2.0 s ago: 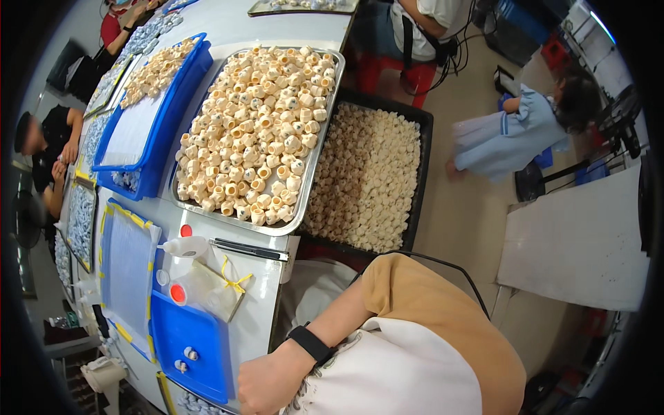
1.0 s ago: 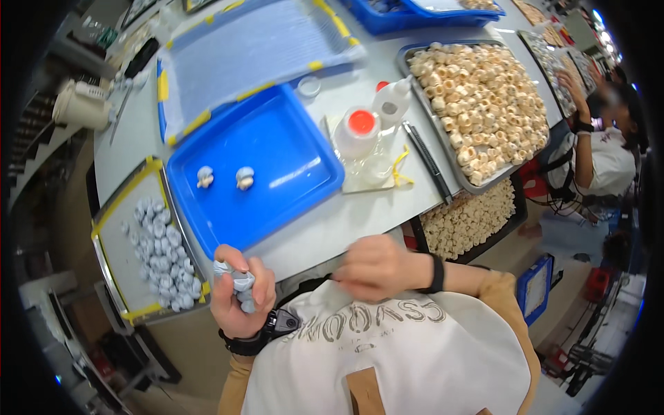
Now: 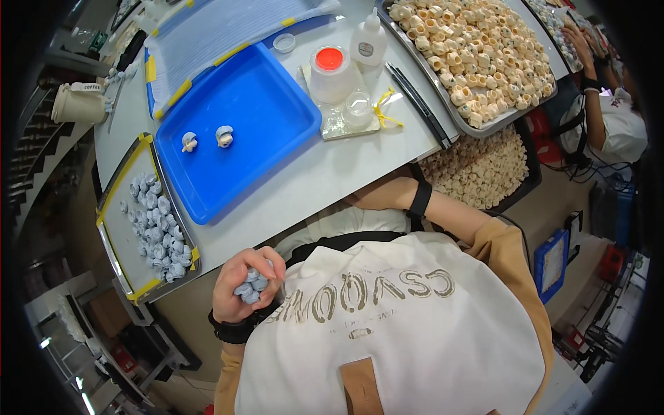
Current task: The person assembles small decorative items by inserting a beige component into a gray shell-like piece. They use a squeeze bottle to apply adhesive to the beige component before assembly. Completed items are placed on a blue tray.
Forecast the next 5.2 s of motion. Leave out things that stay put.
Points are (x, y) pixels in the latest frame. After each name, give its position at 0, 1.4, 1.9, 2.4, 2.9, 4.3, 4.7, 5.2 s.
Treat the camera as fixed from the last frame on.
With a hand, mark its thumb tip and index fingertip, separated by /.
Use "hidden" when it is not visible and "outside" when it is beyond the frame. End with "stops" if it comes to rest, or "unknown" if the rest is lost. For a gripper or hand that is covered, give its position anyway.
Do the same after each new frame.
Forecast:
handful of gray shell pieces: (252, 285) (209, 257) (221, 228) (275, 264) (292, 248) (284, 229) (291, 231) (289, 239)
beige doll head piece: hidden hidden hidden (375, 203) (292, 213) (386, 101) (383, 101) (375, 104)
left hand: (236, 266)/(269, 276) (187, 234)/(203, 228) (200, 224)/(218, 207) (268, 245)/(297, 242) (294, 226)/(324, 219) (292, 233)/(304, 207) (311, 244)/(322, 203) (322, 256)/(327, 207)
right hand: (339, 195)/(329, 175) (474, 105)/(474, 89) (452, 102)/(458, 93) (375, 212)/(370, 189) (314, 234)/(296, 209) (395, 110)/(372, 88) (389, 109)/(365, 87) (383, 112)/(360, 92)

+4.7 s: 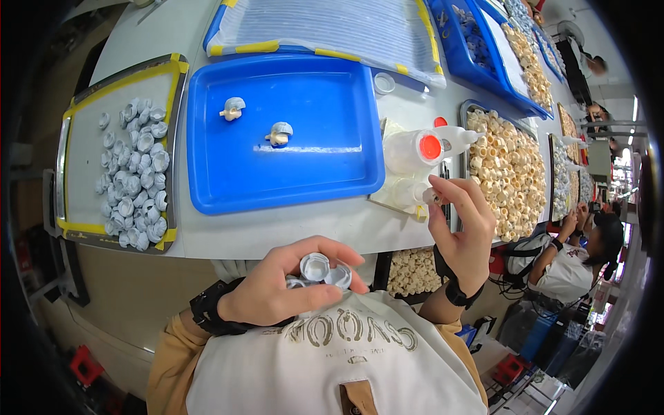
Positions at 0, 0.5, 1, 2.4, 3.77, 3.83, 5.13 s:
handful of gray shell pieces: (316, 273) (307, 277) (312, 275) (300, 273) (229, 250) (224, 253) (289, 283)
beige doll head piece: (433, 196) (426, 194) (426, 196) (351, 276) (308, 153) stops
gray shell piece: (338, 276) (329, 276) (338, 274) (338, 274) (298, 152) stops
left hand: (337, 295)/(355, 261) (339, 307)/(356, 265) (329, 295)/(352, 259) (339, 294)/(342, 254) (242, 248)/(247, 196) (235, 250)/(242, 201) (307, 291)/(328, 280)
right hand: (434, 206)/(434, 182) (428, 204)/(428, 183) (428, 207)/(427, 184) (353, 289)/(350, 259) (406, 394)/(383, 406) (427, 385)/(404, 394) (362, 324)/(355, 316)

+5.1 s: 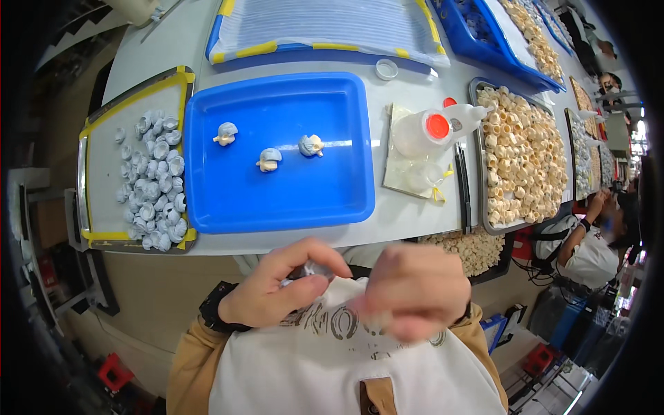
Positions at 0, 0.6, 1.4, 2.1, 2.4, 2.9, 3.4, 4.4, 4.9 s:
handful of gray shell pieces: (303, 273) (310, 277) (311, 278) (312, 278) (300, 278) (267, 296) (249, 293) hidden hidden
beige doll head piece: (378, 321) hidden hidden hidden hidden (471, 390) (465, 387) hidden hidden
left hand: (321, 280)/(342, 268) (318, 288)/(337, 276) (331, 287)/(340, 275) (325, 291)/(340, 277) (316, 286)/(335, 279) (327, 356)/(318, 316) (319, 340)/(313, 324) (358, 391)/(357, 385) (357, 387)/(355, 380)
right hand: (372, 311)/(363, 301) outside outside unknown

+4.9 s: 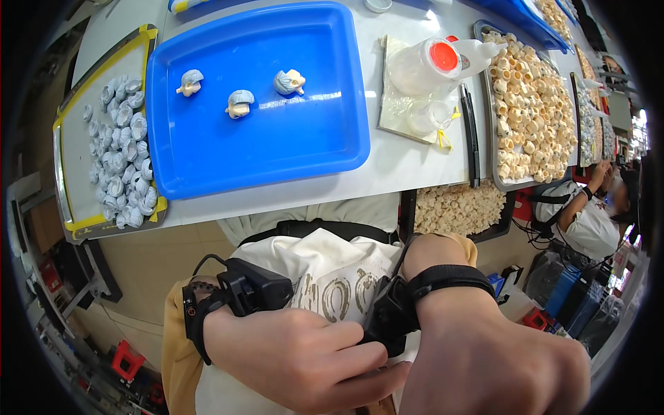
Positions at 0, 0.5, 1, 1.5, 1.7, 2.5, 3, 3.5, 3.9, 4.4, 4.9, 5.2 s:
handful of gray shell pieces: hidden hidden hidden hidden hidden hidden hidden hidden hidden (373, 365) (370, 368) (228, 339)
left hand: (358, 372)/(355, 365) (352, 374)/(359, 363) (370, 364)/(384, 352) (378, 357)/(408, 341) (368, 362)/(395, 342) (366, 378)/(382, 367) (368, 380)/(384, 367) (363, 381)/(376, 367) (361, 376)/(363, 365) (354, 371)/(387, 356) (353, 377)/(383, 363) (327, 389)/(333, 375)

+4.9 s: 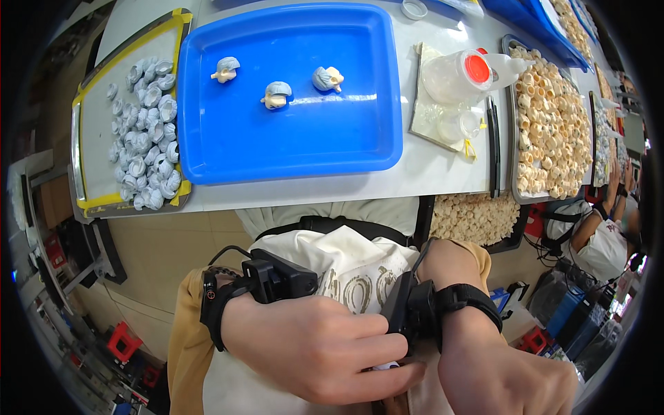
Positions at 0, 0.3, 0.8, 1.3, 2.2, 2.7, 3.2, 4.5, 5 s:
handful of gray shell pieces: (385, 366) (258, 327) (266, 300) (228, 272) (262, 271) (277, 291) (284, 281) hidden hidden
beige doll head piece: hidden hidden hidden hidden (465, 399) (453, 385) (407, 387) hidden hidden
left hand: (367, 374)/(399, 361) (352, 382)/(366, 366) (365, 344)/(351, 316) (348, 305)/(313, 295) (337, 249)/(323, 231) (339, 249)/(361, 220) (339, 258)/(360, 198) (244, 179)/(242, 179) (241, 177)/(238, 173)
right hand: outside outside/(494, 414) unknown

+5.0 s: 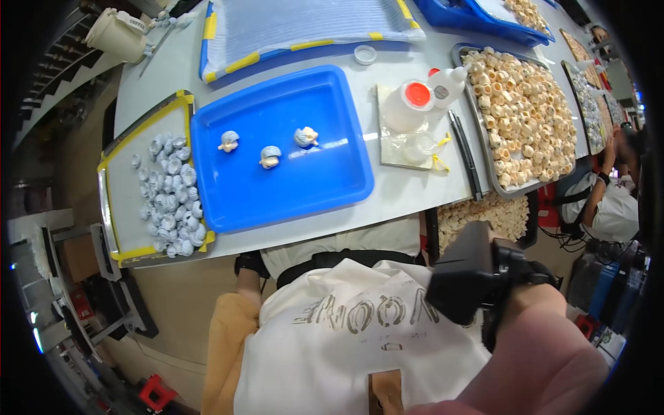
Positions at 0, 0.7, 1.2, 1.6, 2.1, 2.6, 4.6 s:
handful of gray shell pieces: hidden hidden (213, 312) (314, 261) (320, 253) (324, 232) (331, 245)
beige doll head piece: hidden hidden (386, 250) (351, 257) (444, 145) (438, 144) (433, 148)
left hand: (261, 227)/(258, 224) (264, 243)/(261, 233) (241, 328)/(248, 324) (350, 272)/(359, 269) (324, 226)/(363, 232) (323, 231)/(342, 210) (343, 262)/(351, 221)
right hand: (368, 385)/(359, 387) (380, 260)/(357, 236) (386, 268)/(380, 243) (356, 268)/(343, 249) (448, 152)/(449, 135) (443, 153)/(445, 138) (440, 159)/(437, 142)

